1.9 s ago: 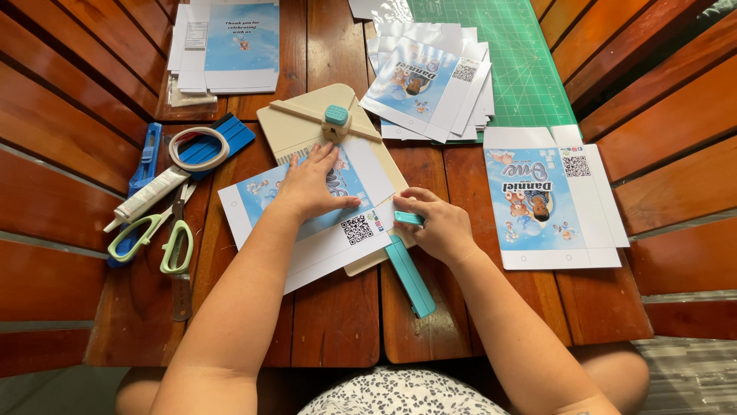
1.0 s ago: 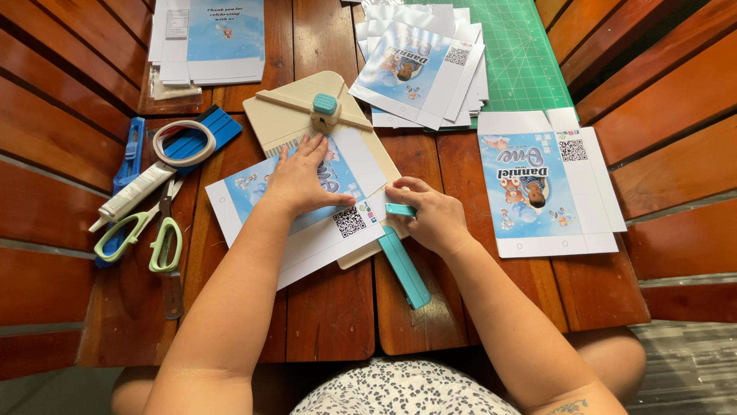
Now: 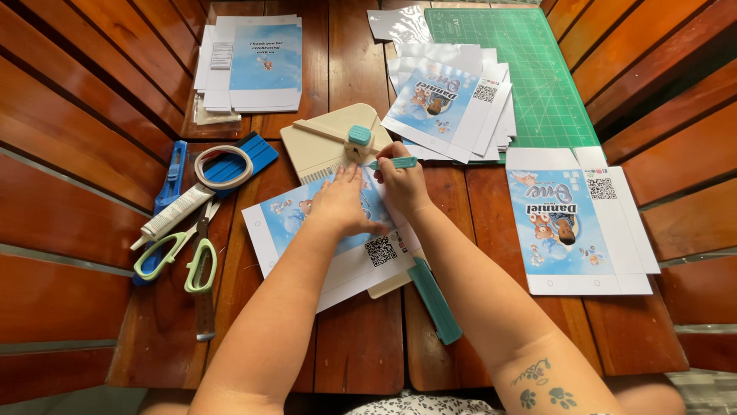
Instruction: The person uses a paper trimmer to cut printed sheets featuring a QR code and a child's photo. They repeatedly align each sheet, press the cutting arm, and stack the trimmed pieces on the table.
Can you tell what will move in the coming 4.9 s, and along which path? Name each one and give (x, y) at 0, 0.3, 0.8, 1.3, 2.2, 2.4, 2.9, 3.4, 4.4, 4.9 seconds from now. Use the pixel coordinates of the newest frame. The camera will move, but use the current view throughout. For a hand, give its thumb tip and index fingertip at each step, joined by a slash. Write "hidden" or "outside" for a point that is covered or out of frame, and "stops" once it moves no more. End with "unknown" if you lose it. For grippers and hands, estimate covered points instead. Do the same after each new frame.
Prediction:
teal scoring tool: (395, 164) (390, 164) (388, 159) (397, 173) (426, 229) (429, 235) (442, 255) (476, 224) (404, 207) (403, 208)
blue printed sheet with photo and QR code: (328, 235) (327, 235) (327, 236) (328, 236) (331, 233) (332, 233) (332, 232) (350, 272) (344, 252) (344, 252)
left hand: (391, 230)/(359, 168) (392, 232)/(359, 170) (392, 232)/(359, 169) (390, 231)/(360, 170) (392, 231)/(359, 170) (392, 229)/(360, 170) (392, 231)/(360, 170) (373, 230)/(330, 203) (378, 212)/(360, 170) (381, 219)/(361, 170)
right hand: (383, 159)/(378, 159) (379, 158)/(374, 158) (377, 156)/(372, 157) (385, 173)/(379, 175) (411, 226)/(406, 228) (413, 232)/(408, 232) (425, 250)/(419, 252) (473, 237)/(455, 231) (403, 210)/(389, 191) (400, 210)/(388, 191)

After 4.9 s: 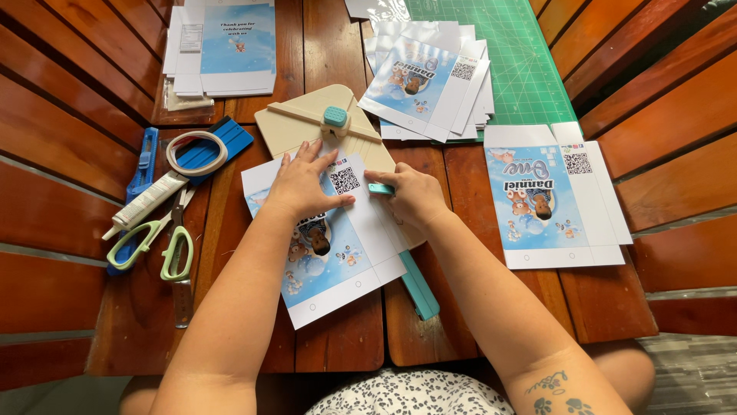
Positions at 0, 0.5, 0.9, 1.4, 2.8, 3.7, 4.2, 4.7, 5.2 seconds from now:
teal scoring tool: (381, 189) (381, 189) (381, 187) (380, 187) (375, 156) (383, 173) (423, 239) (451, 251) (430, 193)
blue printed sheet with photo and QR code: (322, 235) (321, 234) (322, 233) (323, 232) (325, 234) (324, 232) (324, 233) (324, 233) (350, 231)
right hand: (378, 192)/(366, 173) (374, 192)/(366, 174) (378, 191)/(366, 175) (377, 190)/(366, 174) (366, 152)/(359, 152) (372, 173)/(365, 174) (409, 237)/(401, 238) (434, 248)/(423, 254) (411, 215)/(418, 191)

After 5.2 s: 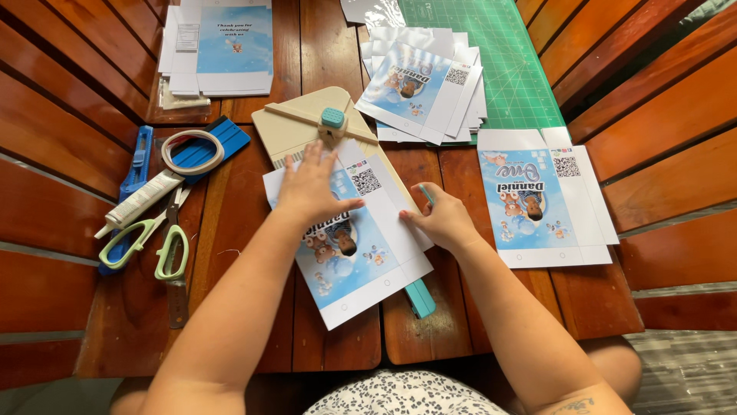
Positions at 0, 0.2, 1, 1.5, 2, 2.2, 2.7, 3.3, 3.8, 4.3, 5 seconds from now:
teal scoring tool: (426, 194) (434, 197) (435, 195) (435, 196) (435, 197) (434, 196) (435, 195) (463, 156) (378, 166) stops
right hand: (408, 215)/(415, 192) (413, 214)/(416, 201) (409, 214)/(416, 202) (408, 213)/(416, 202) (408, 215)/(416, 202) (408, 214)/(415, 202) (407, 214)/(415, 202) (479, 132)/(435, 148) (368, 163)/(358, 160) stops

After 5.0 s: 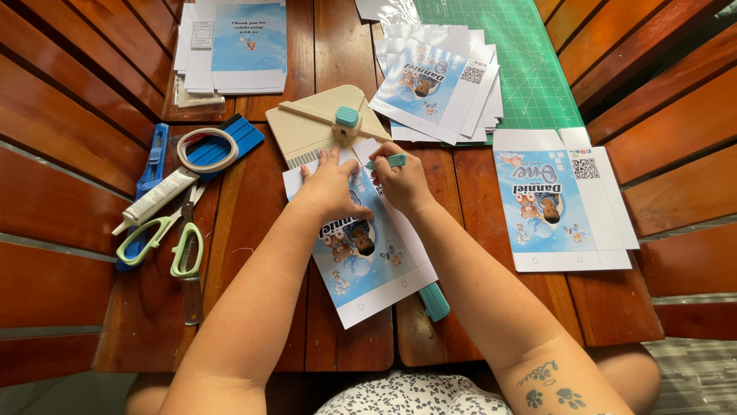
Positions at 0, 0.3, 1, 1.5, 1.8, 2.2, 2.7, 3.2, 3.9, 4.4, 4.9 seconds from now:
teal scoring tool: (389, 161) (388, 164) (433, 236) (469, 296) (501, 250) (419, 234) (396, 204) (395, 202) stops
blue printed sheet with photo and QR code: (364, 231) (364, 231) (366, 229) (366, 228) (366, 230) (343, 242) (325, 228) (326, 222) stops
left hand: (373, 216)/(358, 174) (373, 215)/(359, 175) (374, 215)/(359, 173) (375, 215)/(358, 173) (374, 222)/(344, 183) (387, 227)/(375, 176) (374, 206)/(349, 157) (374, 210)/(351, 152) stops
right hand: (380, 161)/(369, 160) (379, 163)/(370, 164) (422, 235)/(410, 233) (452, 289)/(441, 288) (482, 239)/(473, 260) (408, 244)/(405, 216) (381, 217)/(378, 190) (385, 214)/(380, 185) stops

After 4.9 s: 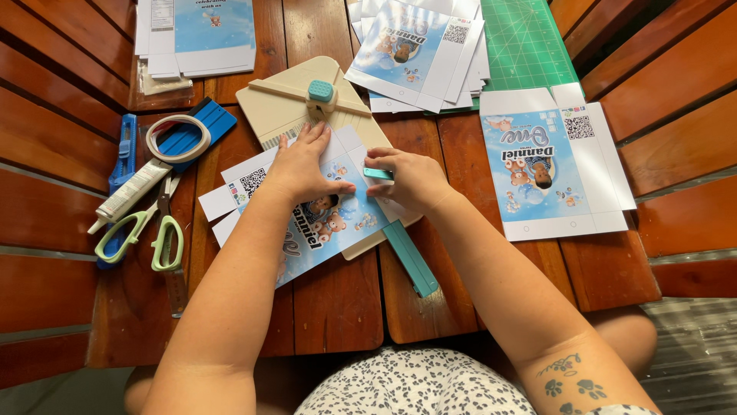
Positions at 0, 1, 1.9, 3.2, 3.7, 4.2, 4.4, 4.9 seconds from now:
teal scoring tool: (378, 174) (360, 129) (360, 130) (395, 189) (420, 226) (454, 197) (415, 187) (472, 131)
blue printed sheet with photo and QR code: (306, 202) (283, 205) (278, 206) (278, 209) (291, 208) (295, 214) (286, 224) (345, 144)
left hand: (356, 191)/(328, 131) (356, 192)/(329, 130) (357, 191)/(328, 131) (358, 190)/(328, 130) (360, 188)/(329, 130) (341, 175)/(304, 121) (299, 182)/(259, 140) (312, 102)/(293, 61)
right hand: (367, 191)/(364, 165) (346, 126)/(342, 125) (347, 126)/(341, 128) (382, 187)/(375, 187) (407, 219)/(398, 220) (437, 197)/(427, 212) (403, 196)/(401, 182) (441, 140)/(445, 136)

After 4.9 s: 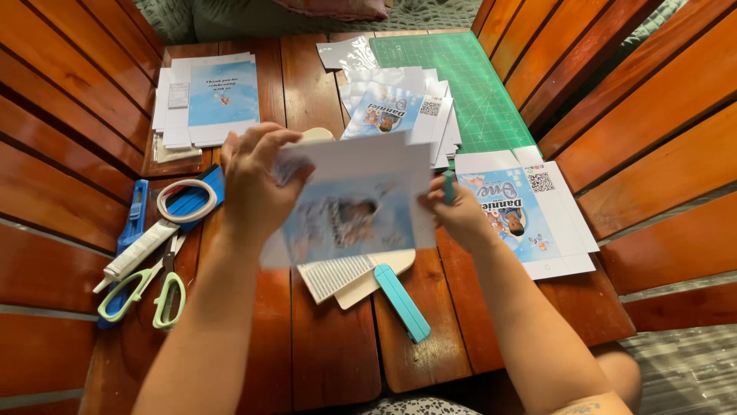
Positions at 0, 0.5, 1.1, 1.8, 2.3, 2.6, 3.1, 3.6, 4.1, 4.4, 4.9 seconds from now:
teal scoring tool: (448, 188) (436, 167) (482, 196) (581, 162) (499, 230) (490, 224) (493, 222) (721, 193) (472, 217) (460, 207) (377, 227)
blue printed sheet with photo and QR code: (348, 202) (420, 113) (377, 119) stops
blue printed sheet with photo and QR code: (523, 213) (523, 213) (520, 219) (488, 210) (454, 201) (427, 194) (415, 197) (309, 226) (307, 267) (313, 269) (299, 254)
blue printed sheet with photo and QR code: hidden hidden hidden (544, 166) (417, 171) (432, 198) (441, 203) (605, 137) (521, 219) (514, 224) (514, 224)
left hand: (313, 168)/(299, 137) (349, 213)/(336, 189) (346, 210)/(334, 195) (346, 209)/(338, 199) (441, 219)/(422, 185) (434, 215)/(419, 185) (412, 206)/(420, 199) (254, 187)/(258, 176) (292, 215)/(301, 205) (353, 236)/(327, 199) (345, 229)/(318, 191)
right hand: (423, 196)/(426, 192) (420, 159)/(428, 160) (460, 216)/(497, 192) (572, 168)/(572, 185) (446, 217)/(439, 207) (431, 229)/(437, 206) (444, 213)/(438, 208) (677, 169)/(676, 172) (471, 229)/(477, 233) (473, 180)/(437, 206) (357, 233)/(369, 226)

